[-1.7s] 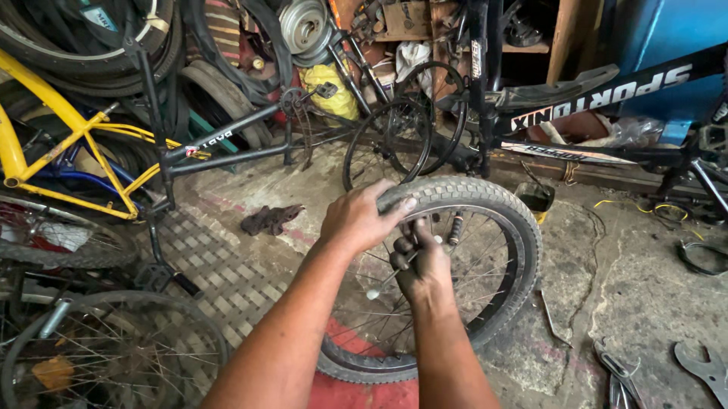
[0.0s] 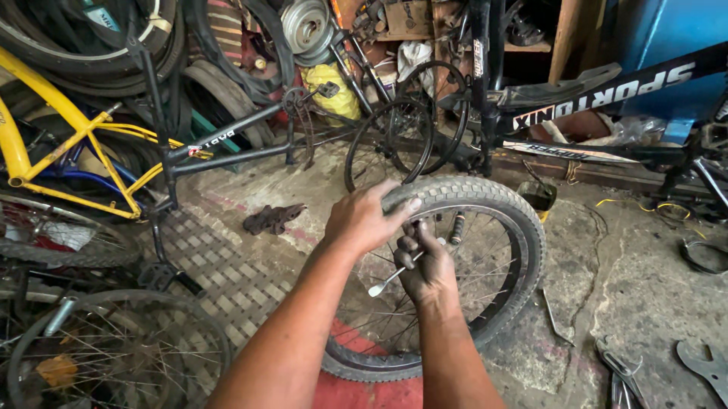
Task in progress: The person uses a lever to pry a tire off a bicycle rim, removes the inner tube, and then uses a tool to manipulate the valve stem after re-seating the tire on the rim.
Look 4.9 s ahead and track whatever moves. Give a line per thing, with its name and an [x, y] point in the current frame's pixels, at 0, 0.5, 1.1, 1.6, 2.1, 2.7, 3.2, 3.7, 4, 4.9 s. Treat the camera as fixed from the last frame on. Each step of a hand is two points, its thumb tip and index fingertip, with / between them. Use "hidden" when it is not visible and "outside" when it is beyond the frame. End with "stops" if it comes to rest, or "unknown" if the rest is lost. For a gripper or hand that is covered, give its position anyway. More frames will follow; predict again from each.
metal tire lever: [400, 270] [401, 270] [400, 270] [404, 271] [401, 274] [402, 265] [403, 267] [403, 267] [403, 267] [456, 275]
left hand: [417, 205]/[398, 186] [415, 203]/[396, 183] [417, 204]/[398, 185] [418, 203]/[398, 185] [418, 203]/[400, 184] [420, 201]/[401, 182] [423, 201]/[402, 183] [423, 203]/[403, 185] [423, 203]/[403, 186] [439, 197]/[416, 174]
right hand: [424, 224]/[415, 221] [427, 223]/[415, 222] [425, 220]/[418, 219] [431, 223]/[417, 223] [431, 219]/[418, 222] [429, 223]/[424, 219] [433, 221]/[421, 219] [431, 224]/[424, 221] [426, 226]/[422, 218] [485, 239]/[471, 240]

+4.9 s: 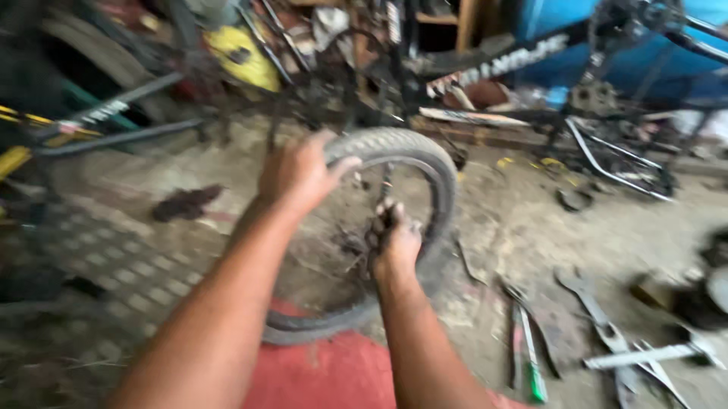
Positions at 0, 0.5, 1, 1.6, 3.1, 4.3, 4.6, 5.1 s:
bicycle wheel with knobby tire: [347, 236] [343, 235] [338, 237] [319, 272] [279, 276] [275, 269] [270, 267] [269, 270]
metal tire lever: [380, 241] [465, 333] [476, 253] [500, 89] hidden [356, 212] [343, 222] [305, 246]
left hand: [360, 165]/[336, 143] [363, 169]/[335, 150] [364, 176]/[333, 156] [300, 225]/[280, 183] [300, 227]/[279, 173] [277, 214]/[270, 177] [284, 224]/[258, 177] [282, 211]/[264, 173]
right hand: [404, 205]/[392, 207] [460, 280]/[456, 282] [496, 265]/[481, 270] [487, 121]/[492, 120] [328, 221]/[339, 219] [319, 237]/[324, 226] [291, 248]/[306, 237] [386, 226]/[393, 223]

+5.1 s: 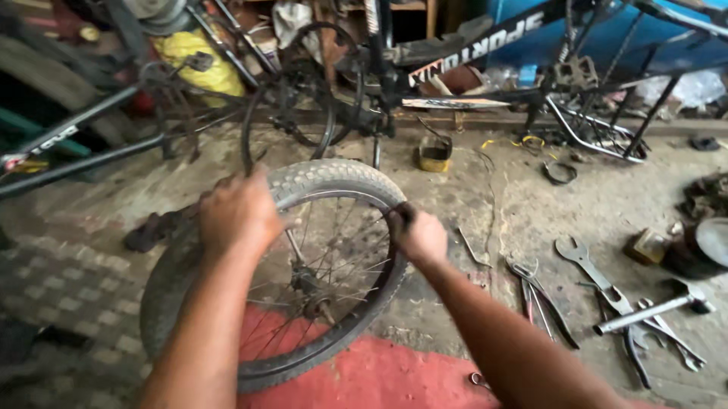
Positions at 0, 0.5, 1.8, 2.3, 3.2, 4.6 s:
bicycle wheel with knobby tire: [284, 278] [295, 253] [248, 323] [258, 325] [278, 295] [265, 301]
metal tire lever: [470, 250] [460, 244] hidden hidden [283, 243] [345, 202]
left hand: [288, 216]/[263, 180] [321, 197]/[298, 160] [252, 266]/[207, 215] [281, 246]/[258, 221] [259, 234]/[234, 196] [310, 230]/[265, 185]
right hand: [389, 215]/[394, 211] [464, 264]/[457, 254] [338, 227]/[338, 216] [327, 232]/[333, 227] [296, 255]/[287, 260] [368, 201]/[363, 192]

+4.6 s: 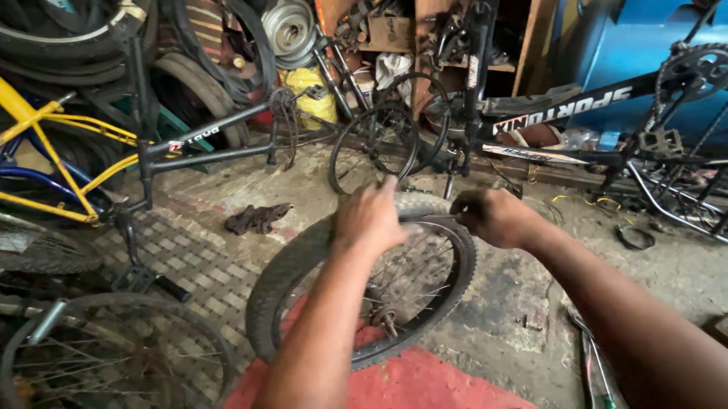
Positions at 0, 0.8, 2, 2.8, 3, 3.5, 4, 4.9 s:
bicycle wheel with knobby tire: [364, 282] [361, 289] [350, 282] [355, 264] [362, 263] [366, 267] [366, 269] [351, 265]
metal tire lever: [444, 215] [424, 222] [380, 236] [408, 223] [415, 219] hidden hidden [377, 264]
left hand: [411, 232]/[382, 191] [392, 224]/[388, 217] [349, 219]/[356, 194] [345, 239]/[321, 192] [373, 232]/[367, 193] [387, 234]/[371, 206] [382, 233]/[366, 200] [367, 224]/[335, 192]
right hand: [460, 219]/[455, 212] [443, 216]/[437, 212] [385, 241]/[376, 256] [437, 241]/[419, 227] [434, 226]/[426, 216] [413, 219]/[428, 216] [408, 213]/[426, 217] [401, 257]/[386, 251]

